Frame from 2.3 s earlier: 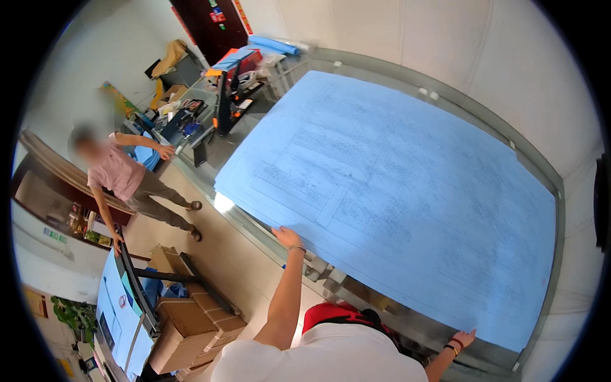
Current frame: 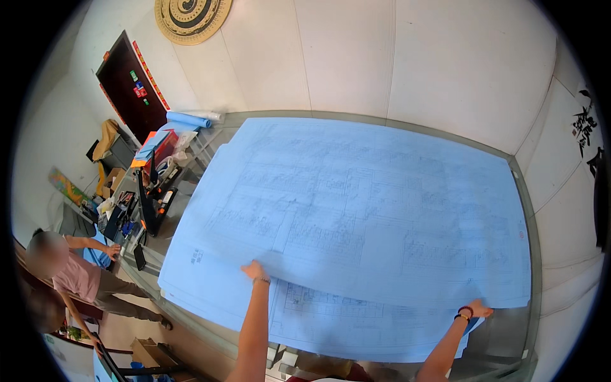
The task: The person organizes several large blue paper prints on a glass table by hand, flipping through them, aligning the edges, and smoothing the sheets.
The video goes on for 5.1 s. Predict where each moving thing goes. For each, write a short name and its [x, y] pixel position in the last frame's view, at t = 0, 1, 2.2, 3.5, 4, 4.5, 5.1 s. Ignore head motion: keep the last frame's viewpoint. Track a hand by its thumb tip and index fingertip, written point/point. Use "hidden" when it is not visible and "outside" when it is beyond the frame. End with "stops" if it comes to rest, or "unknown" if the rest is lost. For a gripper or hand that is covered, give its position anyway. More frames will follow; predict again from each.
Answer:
large blue blueprint sheets: [363, 205] [382, 192] [351, 195] [343, 193] stops
left hand: [255, 260]/[245, 260] [263, 234]/[261, 233] [270, 246]/[266, 241] [280, 242]/[281, 245] stops
right hand: [486, 297]/[493, 304] [485, 273]/[485, 272] [480, 278]/[481, 274] [480, 272]/[483, 272] [480, 273]/[483, 273] [481, 277]/[484, 277] [483, 279]/[483, 280]

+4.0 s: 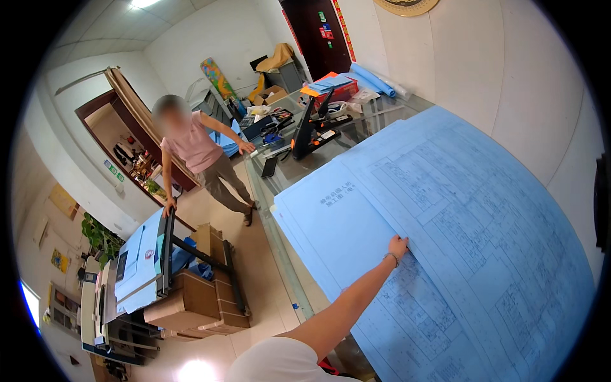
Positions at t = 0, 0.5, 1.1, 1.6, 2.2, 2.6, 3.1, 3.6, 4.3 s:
large blue blueprint sheets: [484, 234] [484, 236] [482, 236] [481, 235] [506, 255] [521, 281] [525, 286] [527, 285] [514, 271]
left hand: [407, 237]/[406, 240] [407, 237]/[406, 239] [407, 238]/[403, 243] [406, 236]/[403, 241] [399, 237]/[395, 239] [394, 228]/[390, 231] [392, 224]/[389, 228] [393, 224]/[391, 229] [396, 227]/[396, 230]

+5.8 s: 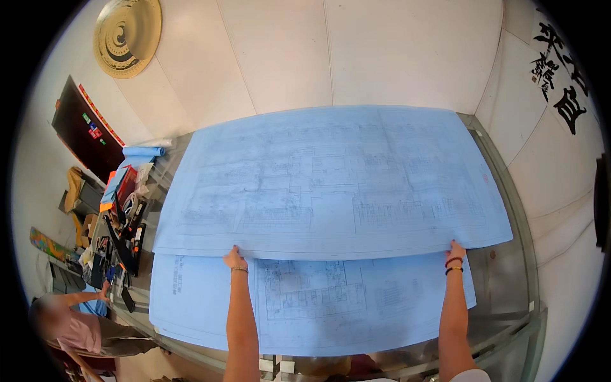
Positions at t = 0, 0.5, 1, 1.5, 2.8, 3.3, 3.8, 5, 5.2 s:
large blue blueprint sheets: [329, 180] [320, 180] [300, 189] [294, 190] [357, 180] [365, 182] [361, 182] [312, 242] [292, 246]
left hand: [235, 246]/[231, 247] [241, 244]/[237, 242] [239, 243]/[238, 244] [270, 247]/[263, 250] [239, 248]/[234, 251] [234, 247]/[233, 248] [239, 250]/[233, 249] [269, 331]/[258, 334] [276, 345]/[266, 344]
right hand: [454, 240]/[455, 242] [455, 238]/[455, 235] [454, 237]/[450, 235] [441, 239]/[439, 241] [459, 247]/[460, 246] [457, 247]/[464, 253] [458, 238]/[472, 239] [482, 297]/[488, 296] [480, 302]/[491, 300]

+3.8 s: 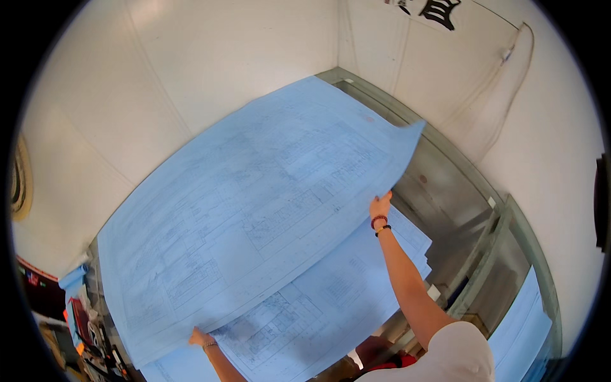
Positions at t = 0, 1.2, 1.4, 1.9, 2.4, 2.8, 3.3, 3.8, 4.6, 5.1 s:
large blue blueprint sheets: [246, 201] [242, 279] [228, 294] [225, 335] [186, 360] outside outside outside outside outside
left hand: [191, 323]/[187, 325] [265, 374]/[261, 381] outside outside outside outside outside outside outside outside
right hand: [375, 193]/[389, 185] [435, 225]/[441, 220] [437, 230]/[447, 222] [406, 228]/[422, 216] [220, 373]/[209, 366] outside outside outside outside outside

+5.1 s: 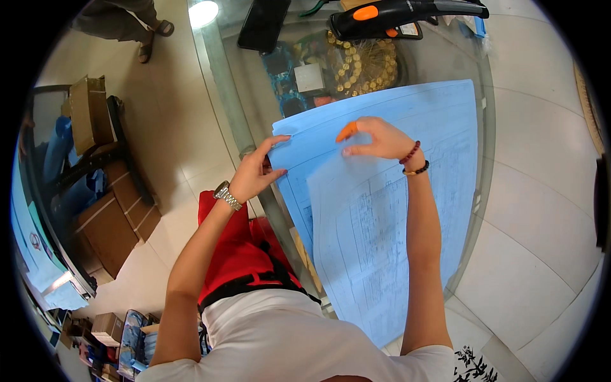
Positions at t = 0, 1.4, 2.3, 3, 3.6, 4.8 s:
left hand: [281, 170]/[285, 142] [287, 180]/[293, 163] [281, 175]/[285, 152] [285, 182]/[281, 145] [281, 177]/[283, 149] [276, 165]/[276, 164]
right hand: [348, 153]/[349, 144] [322, 153]/[324, 141] [323, 146]/[328, 140] [331, 145]/[334, 137] [326, 138]/[325, 128] [310, 145]/[313, 139]

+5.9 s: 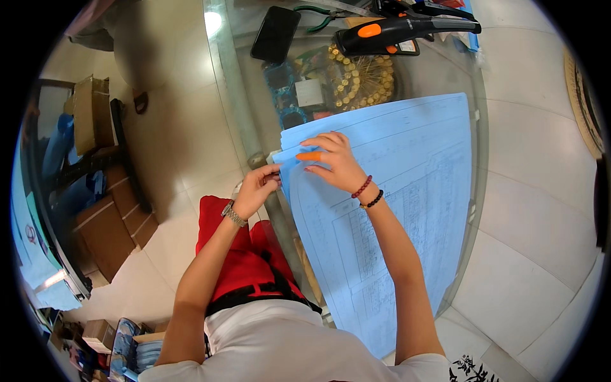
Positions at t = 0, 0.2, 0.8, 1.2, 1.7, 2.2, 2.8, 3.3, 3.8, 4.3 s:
large blue blueprint sheets: [399, 218] [400, 221] [399, 215] [400, 214] [400, 215] [401, 211] [404, 213] [398, 212] [410, 225] [427, 267]
left hand: [278, 180]/[285, 167] [280, 178]/[286, 169] [281, 170]/[283, 173] [278, 169]/[284, 172] [293, 166]/[290, 147] [288, 167]/[292, 149] [290, 164]/[292, 149] [289, 163]/[289, 148] [292, 172]/[291, 163] [357, 257]/[354, 251]
right hand: [310, 170]/[302, 159] [319, 175]/[315, 169] [320, 157]/[323, 152] [318, 158]/[319, 149] [331, 157]/[335, 147] [324, 149]/[330, 143] [329, 146]/[336, 139] [324, 148]/[331, 139] [317, 231]/[327, 213] [318, 298]/[317, 288]

